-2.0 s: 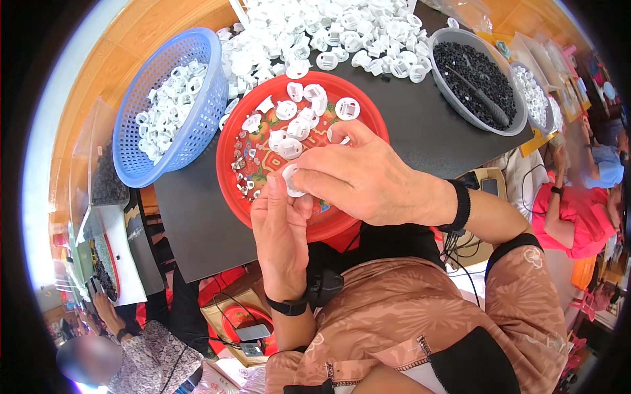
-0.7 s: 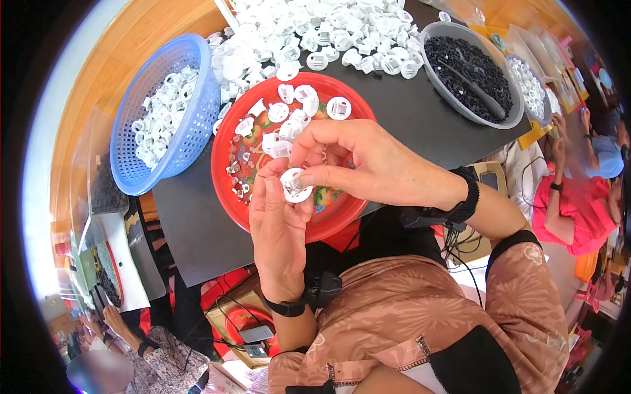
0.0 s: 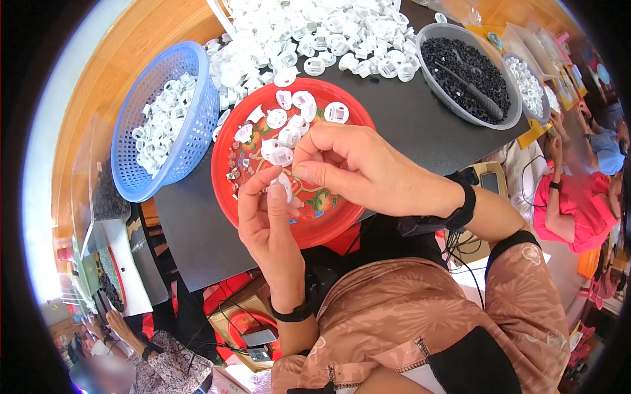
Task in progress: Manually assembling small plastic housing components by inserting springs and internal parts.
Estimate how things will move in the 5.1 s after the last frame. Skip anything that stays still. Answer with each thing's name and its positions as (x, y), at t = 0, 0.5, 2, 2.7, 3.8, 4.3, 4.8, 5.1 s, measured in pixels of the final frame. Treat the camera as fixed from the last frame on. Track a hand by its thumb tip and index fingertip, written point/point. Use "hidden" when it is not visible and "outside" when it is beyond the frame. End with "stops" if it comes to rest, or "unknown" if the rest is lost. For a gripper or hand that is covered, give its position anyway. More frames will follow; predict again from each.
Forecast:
round white plastic housing: (283, 186) (284, 190) (288, 188) (290, 192) (273, 185) (274, 196) (250, 185) (238, 200)
small metal clip: (292, 171) (293, 165) (290, 184) (292, 192) hidden hidden hidden hidden
left hand: (275, 186)/(277, 168) (289, 181)/(282, 169) (261, 181)/(280, 162) (253, 185)/(274, 155) (273, 191)/(272, 159) (277, 201)/(274, 166) (258, 195)/(256, 155) (234, 203)/(229, 158)
right hand: (304, 174)/(309, 173) (299, 162)/(303, 173) (308, 185)/(307, 181) (311, 207)/(287, 176) (302, 190)/(277, 167) (305, 200)/(283, 182) (288, 188)/(283, 174) (270, 190)/(264, 180)

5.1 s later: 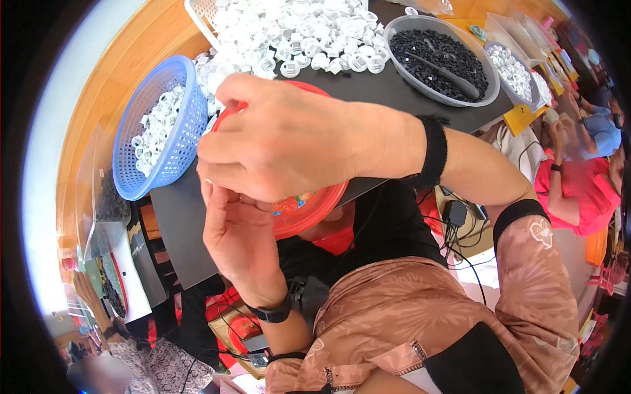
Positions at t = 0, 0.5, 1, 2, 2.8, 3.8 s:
round white plastic housing: (217, 189) (209, 210) (229, 201) (199, 46) (212, 48) (214, 50)
left hand: (214, 191)/(211, 153) (203, 226)/(191, 195) (216, 212)/(208, 185) (184, 37)/(201, 25) (199, 39)/(213, 34) (195, 41)/(215, 29)
right hand: (241, 175)/(235, 165) (317, 118)/(319, 113) (325, 120)/(330, 114) (215, 24)/(196, 18) (218, 24)/(212, 22) (219, 31)/(211, 25)

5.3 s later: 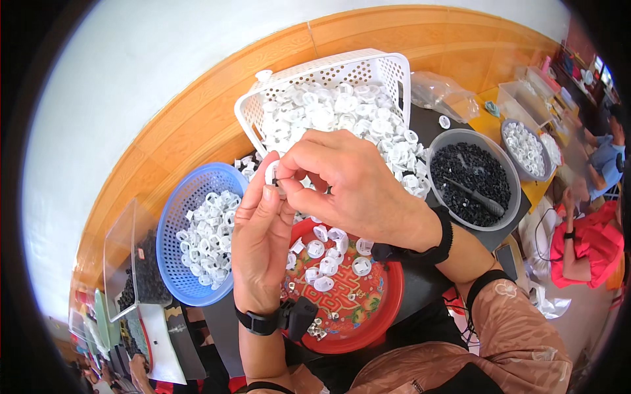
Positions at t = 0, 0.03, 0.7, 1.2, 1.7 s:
round white plastic housing: (273, 173) (272, 174) (270, 185) (208, 171) hidden
left hand: (267, 185)/(275, 156) (266, 186)/(275, 157) (272, 197)/(259, 164) (196, 192)/(205, 172) unknown
right hand: (292, 184)/(297, 179) (291, 185)/(296, 180) (291, 192)/(289, 182) (297, 170)/(294, 161) (333, 161)/(324, 152)

